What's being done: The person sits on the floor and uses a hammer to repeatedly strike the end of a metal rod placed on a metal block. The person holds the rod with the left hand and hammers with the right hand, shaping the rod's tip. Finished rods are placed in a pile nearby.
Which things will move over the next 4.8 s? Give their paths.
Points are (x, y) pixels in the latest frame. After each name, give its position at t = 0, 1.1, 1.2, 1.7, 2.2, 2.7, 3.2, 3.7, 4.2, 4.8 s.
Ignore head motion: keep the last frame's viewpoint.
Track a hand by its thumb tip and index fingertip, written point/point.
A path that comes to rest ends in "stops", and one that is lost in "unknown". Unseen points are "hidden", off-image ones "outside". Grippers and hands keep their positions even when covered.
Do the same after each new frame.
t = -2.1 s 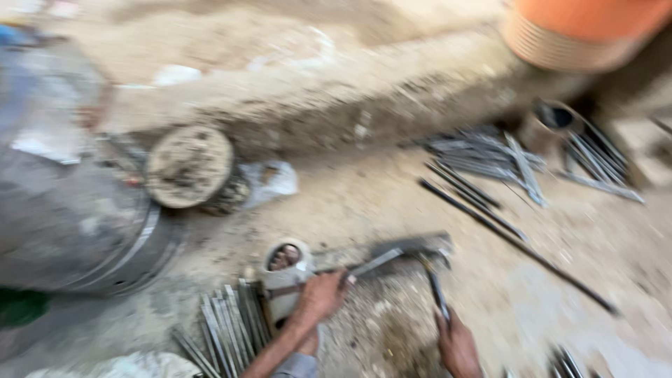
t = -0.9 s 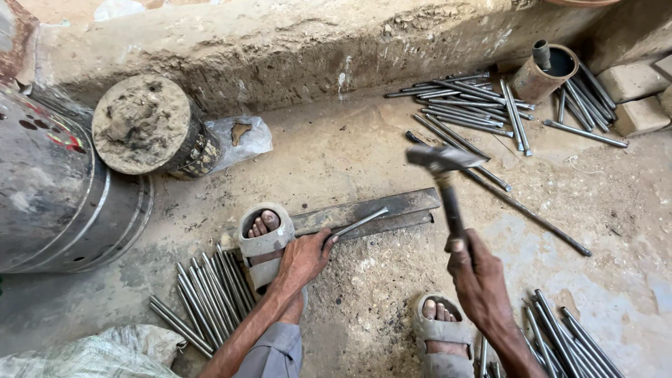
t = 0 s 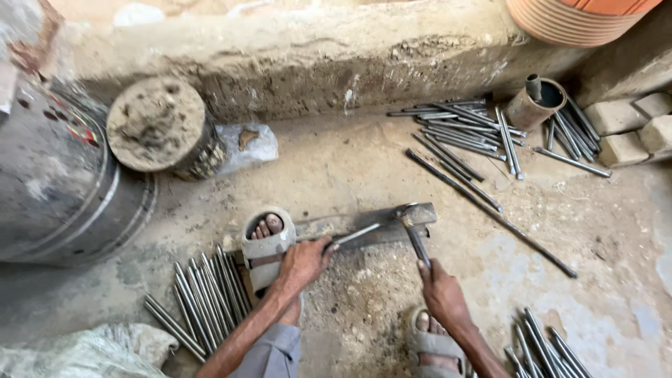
hammer with dark handle: (417, 244) (432, 258) (435, 256) (431, 254) (429, 249) (441, 243) (428, 247) (425, 242) (435, 242) (440, 250)
steel rod with flattened tip: (351, 236) (361, 241) (363, 239) (368, 242) (365, 230) (366, 229) (365, 232) (358, 231) (362, 227) (365, 235)
left hand: (333, 247)/(333, 240) (340, 252)/(335, 239) (341, 253)/(338, 239) (352, 255)/(348, 241) (344, 245)/(341, 230) (345, 244)/(342, 230) (343, 245)/(340, 230) (339, 246)/(337, 234) (341, 240)/(336, 231) (344, 248)/(341, 232)
right hand: (422, 261)/(425, 268) (439, 282)/(440, 288) (443, 281)/(443, 287) (439, 277)/(439, 283) (435, 267)/(436, 268) (441, 259)/(444, 262) (434, 261)/(438, 266) (431, 261)/(439, 270) (437, 262)/(437, 275) (443, 269)/(444, 275)

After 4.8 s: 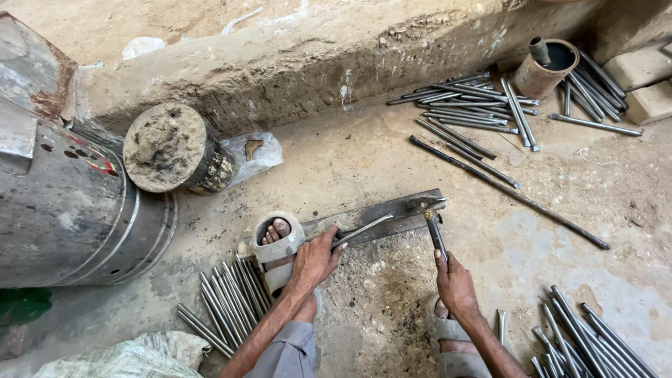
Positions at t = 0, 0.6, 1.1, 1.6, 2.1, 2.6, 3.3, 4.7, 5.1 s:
hammer with dark handle: (436, 236) (437, 239) (439, 239) (433, 235) (411, 235) (396, 224) (396, 228) (395, 221) (421, 198)
steel rod with flattened tip: (359, 231) (349, 239) (356, 223) (359, 226) (350, 222) (336, 216) stops
left hand: (342, 246)/(337, 231) (336, 244)/(334, 236) (339, 243)/(334, 230) (341, 241)/(335, 233) (332, 235)/(332, 227) (320, 229)/(322, 221) (318, 234)/(320, 226) (304, 235)/(308, 225) (304, 235)/(312, 225)
right hand: (439, 254)/(444, 259) (441, 258)/(445, 260) (441, 256)/(441, 262) (435, 252)/(435, 260) (415, 250)/(423, 258) (400, 240)/(410, 244) (402, 247)/(412, 247) (395, 241)/(401, 241) (422, 234)/(420, 237)

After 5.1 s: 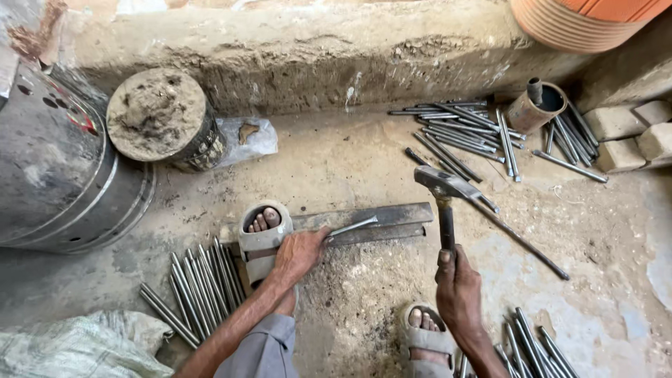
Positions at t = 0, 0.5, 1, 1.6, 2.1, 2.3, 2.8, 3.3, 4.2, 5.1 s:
hammer with dark handle: (445, 223) (432, 219) (419, 221) (406, 248) (405, 248) (408, 249) (411, 250) (410, 243) (388, 240) (337, 216)
steel rod with flattened tip: (348, 228) (344, 229) (339, 227) (346, 233) (336, 238) (338, 238) (342, 236) (344, 223) (503, 309) (503, 309)
left hand: (318, 241)/(327, 232) (319, 241)/(323, 234) (318, 239)/(321, 231) (328, 241)/(327, 236) (325, 242)/(323, 237) (327, 242)/(325, 237) (327, 249)/(327, 236) (325, 235)/(319, 229) (353, 228)/(355, 210) (170, 248)/(150, 245)
right hand: (443, 258)/(437, 261) (432, 256)/(427, 259) (420, 255)/(417, 259) (410, 267)/(412, 276) (410, 268)/(416, 270) (411, 268)/(416, 270) (413, 268)/(403, 283) (411, 254)/(396, 272) (389, 250)/(377, 269) (337, 230)/(325, 244)

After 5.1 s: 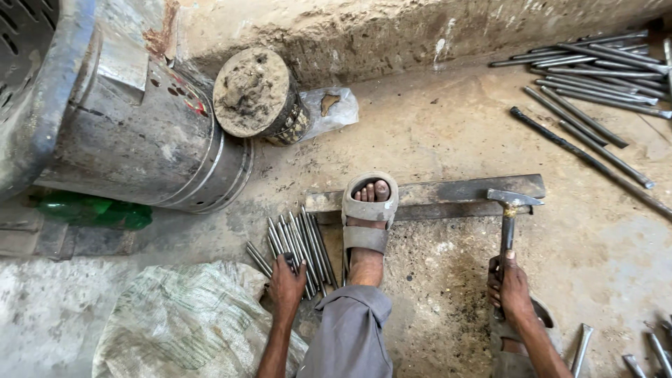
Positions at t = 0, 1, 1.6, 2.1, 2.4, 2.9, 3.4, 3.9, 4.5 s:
hammer with dark handle: (507, 231) (524, 246) (504, 229) (516, 232) (520, 232) (516, 231) (513, 225) (545, 212) (536, 208)
steel rod: (289, 260) (284, 268) (329, 218) (417, 192) (452, 196) (440, 210) (450, 203) (452, 191) (455, 192)
left hand: (305, 258)/(285, 253) (308, 267)/(288, 271) (334, 208)/(326, 205) (439, 198)/(446, 191) (454, 217)/(457, 202) (429, 235)/(445, 225) (427, 222)/(424, 203) (425, 208)/(422, 196) (425, 207)/(427, 193)
right hand: (509, 251)/(489, 266) (527, 267)/(503, 282) (507, 252)/(486, 266) (517, 256)/(495, 270) (523, 255)/(500, 270) (517, 253)/(495, 267) (515, 248)/(494, 263) (546, 245)/(537, 257) (539, 244)/(536, 246)

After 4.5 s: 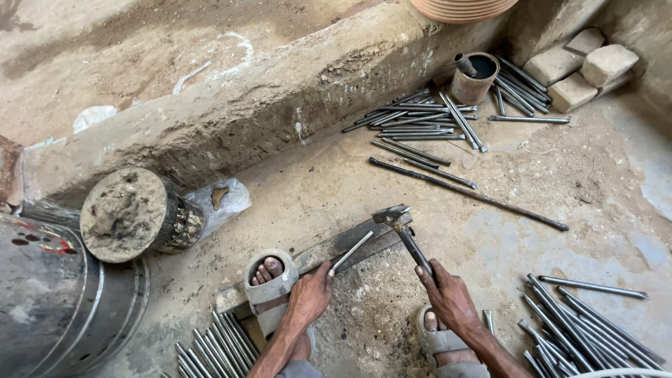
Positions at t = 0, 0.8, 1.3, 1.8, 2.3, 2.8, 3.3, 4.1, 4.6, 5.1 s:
hammer with dark handle: (411, 245) (412, 247) (405, 252) (408, 252) (421, 243) (416, 242) (414, 238) (428, 241) (408, 251) (425, 247)
right hand: (422, 273)/(424, 274) (423, 272)/(426, 280) (419, 277)/(426, 283) (418, 274)/(425, 278) (429, 267)/(433, 269) (425, 266)/(429, 269) (429, 265)/(433, 271) (436, 263)/(435, 267) (418, 269)/(423, 271) (432, 266)/(437, 267)

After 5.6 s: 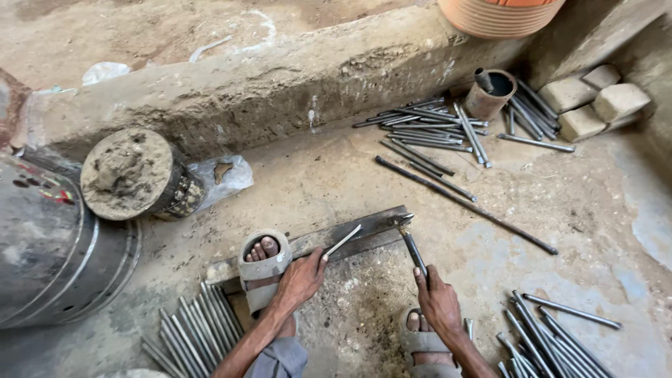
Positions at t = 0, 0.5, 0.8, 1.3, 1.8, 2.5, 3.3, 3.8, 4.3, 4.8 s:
hammer with dark handle: (412, 249) (400, 257) (384, 257) (412, 231) (409, 222) (413, 230) (389, 259) stops
left hand: (324, 259)/(321, 252) (326, 263)/(322, 257) (325, 264)/(320, 257) (322, 263)/(318, 257) (325, 264)/(321, 263) (322, 263)/(317, 261) (323, 267)/(319, 263) (326, 271)/(319, 259) stops
right hand: (417, 271)/(423, 273) (402, 279)/(405, 284) (393, 276)/(393, 285) (417, 263)/(404, 271) (418, 249)/(412, 265) (417, 260)/(410, 252) (398, 277)/(404, 291) (398, 275)/(395, 293) (392, 278)/(393, 284) (393, 278)/(394, 282)

